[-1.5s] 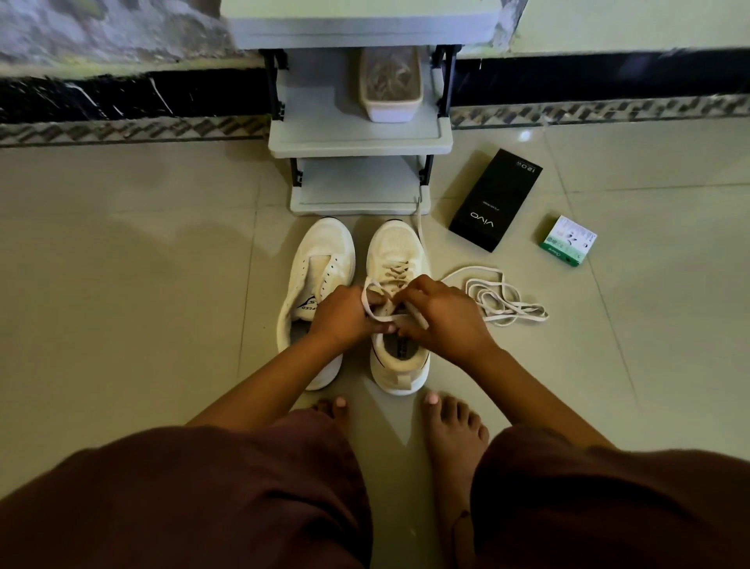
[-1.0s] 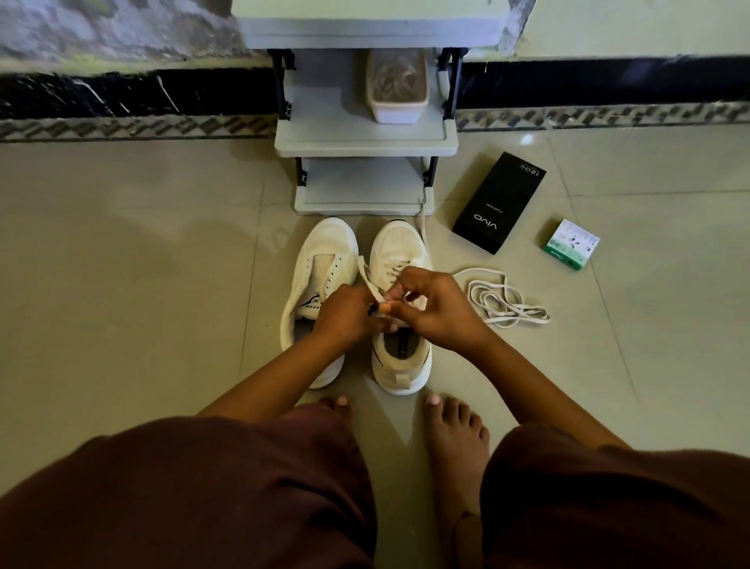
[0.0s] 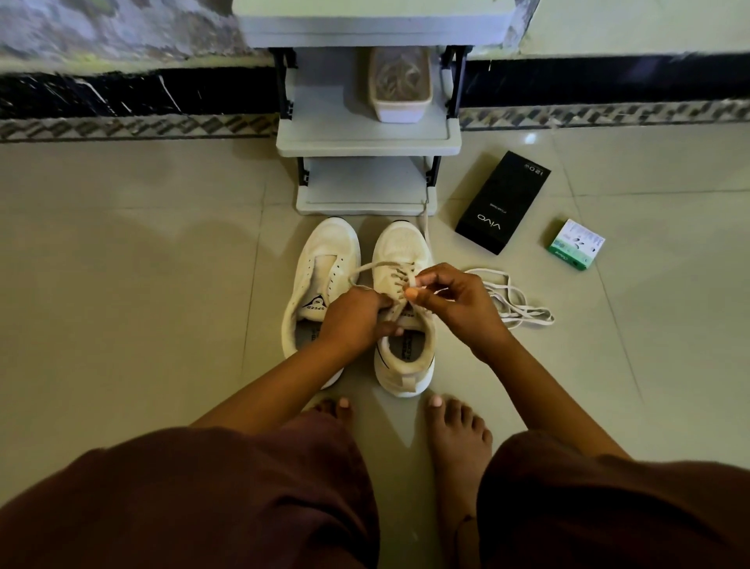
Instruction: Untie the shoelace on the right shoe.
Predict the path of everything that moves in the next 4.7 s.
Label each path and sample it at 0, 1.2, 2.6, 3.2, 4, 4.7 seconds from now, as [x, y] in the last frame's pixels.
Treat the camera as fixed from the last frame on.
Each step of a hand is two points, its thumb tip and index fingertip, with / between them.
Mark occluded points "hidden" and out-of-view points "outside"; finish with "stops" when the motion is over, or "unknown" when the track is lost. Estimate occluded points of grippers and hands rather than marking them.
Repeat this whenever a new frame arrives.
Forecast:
white shoelace: [398, 282] [402, 275] [412, 280] [410, 284] [415, 291] [420, 292]
left hand: [406, 326]/[398, 303] [392, 310]/[383, 307] [419, 302]/[417, 294] [418, 300]/[419, 282] [404, 300]/[401, 294] [416, 294]/[415, 288]
right hand: [406, 293]/[406, 284] [414, 307]/[417, 285] [409, 317]/[422, 280] [406, 317]/[416, 280] [403, 318]/[415, 280] [405, 319]/[413, 288]

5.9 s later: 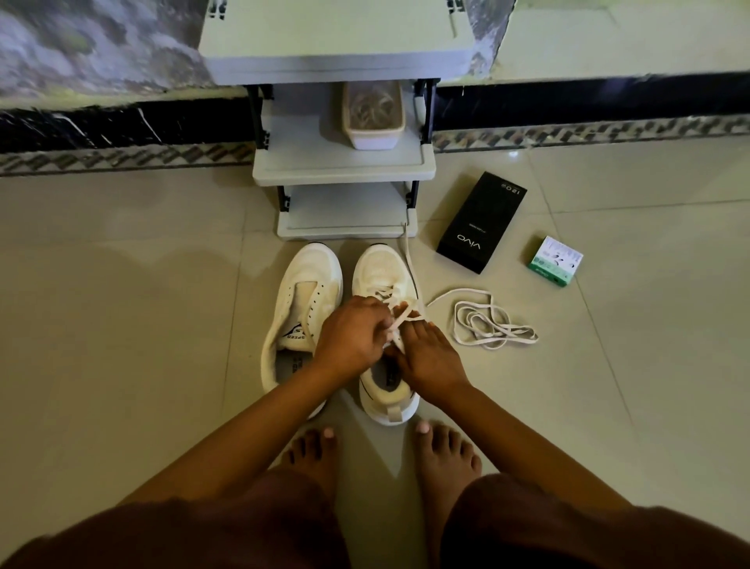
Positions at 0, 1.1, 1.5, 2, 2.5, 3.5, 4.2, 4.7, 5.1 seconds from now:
white shoelace: [398, 310] [384, 303] [389, 300] [384, 294] [381, 297] [382, 299] [384, 301] [381, 302] [377, 305]
left hand: [394, 324]/[389, 320] [380, 335]/[372, 321] [384, 305]/[383, 309] [376, 337]/[369, 289] [381, 347]/[374, 311] [384, 344]/[373, 313] [385, 344]/[372, 310] [385, 346]/[376, 314] [387, 345]/[369, 325]
right hand: [386, 342]/[396, 313] [383, 343]/[397, 302] [384, 340]/[398, 302] [388, 332]/[405, 309] [394, 336]/[399, 319] [379, 327]/[372, 314] [396, 304]/[388, 307] [387, 314]/[384, 306] [385, 337]/[384, 306]

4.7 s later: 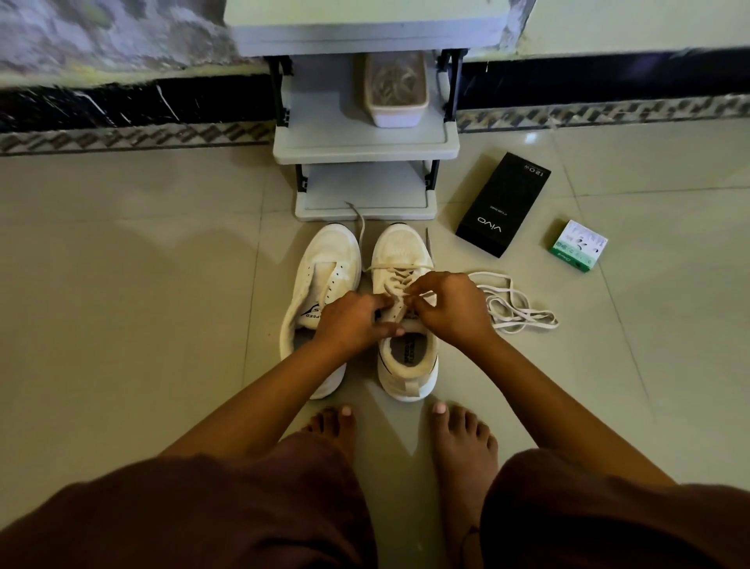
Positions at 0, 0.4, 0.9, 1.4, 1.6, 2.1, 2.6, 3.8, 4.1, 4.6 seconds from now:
white shoelace: [402, 283] [397, 286] [398, 280] [392, 286] [393, 284] [398, 288] [395, 279] [394, 281] [398, 256] [403, 275]
left hand: [404, 326]/[395, 295] [406, 326]/[388, 306] [406, 326]/[394, 294] [405, 325]/[394, 298] [404, 325]/[394, 299] [404, 326]/[396, 301] [406, 326]/[398, 298] [407, 324]/[396, 298] [408, 324]/[396, 295] [389, 306]/[383, 314]
right hand: [408, 295]/[404, 287] [404, 317]/[404, 287] [405, 286]/[406, 285] [405, 306]/[406, 297] [406, 300]/[408, 294] [411, 312]/[406, 292] [402, 292]/[403, 284] [408, 308]/[409, 302] [406, 246]/[403, 245] [418, 307]/[423, 287]

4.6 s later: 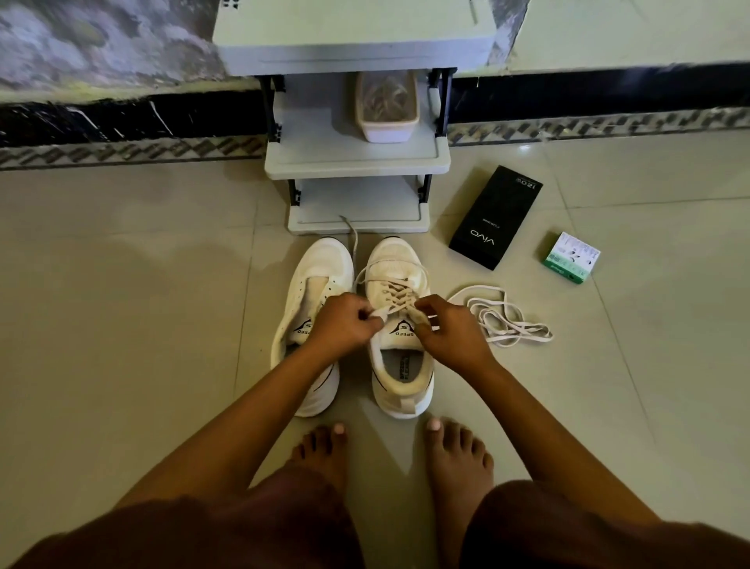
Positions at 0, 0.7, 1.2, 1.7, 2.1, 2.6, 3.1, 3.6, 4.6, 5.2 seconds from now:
white shoelace: [396, 290] [404, 290] [401, 294] [404, 294] [403, 300] [410, 305] [414, 293] [423, 295] [408, 297] [412, 298]
left hand: [382, 322]/[376, 329] [396, 306]/[394, 301] [398, 314]/[399, 299] [397, 309]/[399, 300] [402, 323]/[404, 297] [415, 323]/[418, 297] [431, 297]/[430, 284] [421, 309]/[423, 305] [399, 312]/[401, 298] [398, 308]/[398, 302]
right hand: [411, 322]/[416, 301] [400, 336]/[413, 295] stops

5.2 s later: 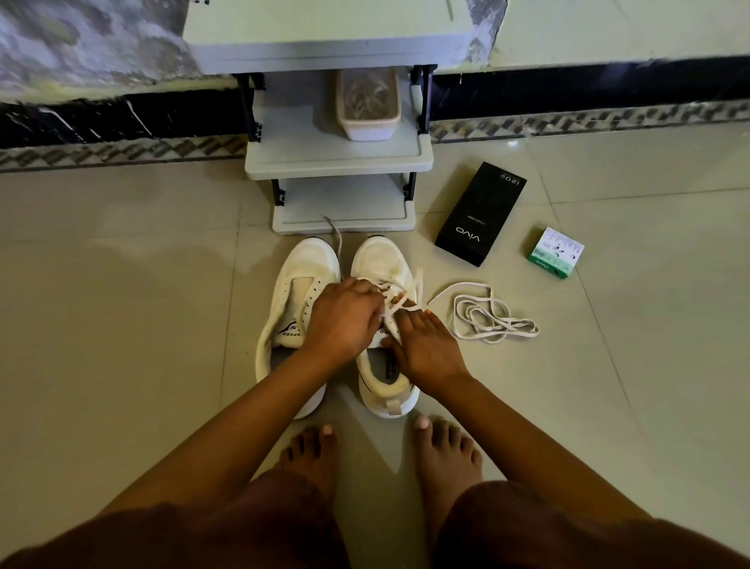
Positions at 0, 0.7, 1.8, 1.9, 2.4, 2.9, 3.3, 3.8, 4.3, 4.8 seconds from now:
white shoelace: [397, 297] [399, 299] [379, 287] [379, 287] [377, 289] [373, 289] [378, 291] [376, 294] [373, 288] [371, 289]
left hand: [383, 307]/[384, 301] [380, 309]/[381, 306] [380, 342]/[374, 294] [381, 341]/[374, 295] [384, 342]/[376, 301] [388, 342]/[374, 305] [388, 342]/[374, 307] [391, 342]/[373, 311] [391, 341]/[375, 305] [387, 339]/[373, 303]
right hand: [383, 333]/[393, 301] [383, 333]/[394, 297] [372, 329]/[382, 295] [371, 328]/[380, 298] [374, 305]/[379, 304] [373, 300]/[379, 303] [383, 311]/[388, 300] [379, 317]/[382, 300] [380, 296]/[372, 284] [378, 295]/[372, 300]

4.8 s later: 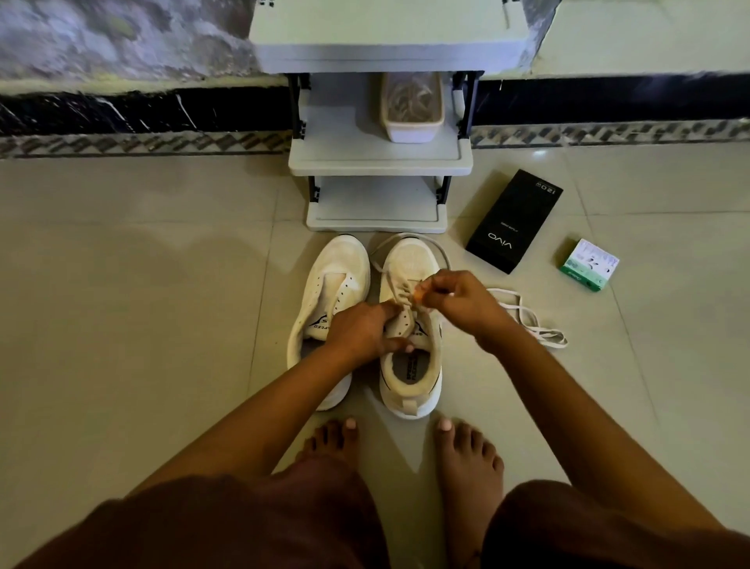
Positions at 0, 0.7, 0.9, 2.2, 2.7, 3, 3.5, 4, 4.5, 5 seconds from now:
white shoelace: [405, 289] [399, 290] [399, 289] [407, 291] [406, 296] [412, 267] [415, 290] [418, 290] [416, 295] [420, 306]
left hand: [416, 340]/[403, 303] [416, 339]/[402, 306] [420, 339]/[405, 306] [420, 340]/[403, 306] [423, 341]/[403, 311] [424, 342]/[404, 307] [390, 322]/[392, 315] [409, 315]/[415, 300] [416, 307]/[414, 304] [409, 313]/[413, 302]
right hand: [412, 295]/[405, 300] [406, 293]/[404, 301] [406, 285]/[399, 288] [409, 293]/[408, 291] [421, 304]/[428, 295] [431, 241]/[428, 234] [434, 318]/[437, 289] [410, 336]/[433, 295] [409, 338]/[426, 297] [406, 339]/[421, 296]

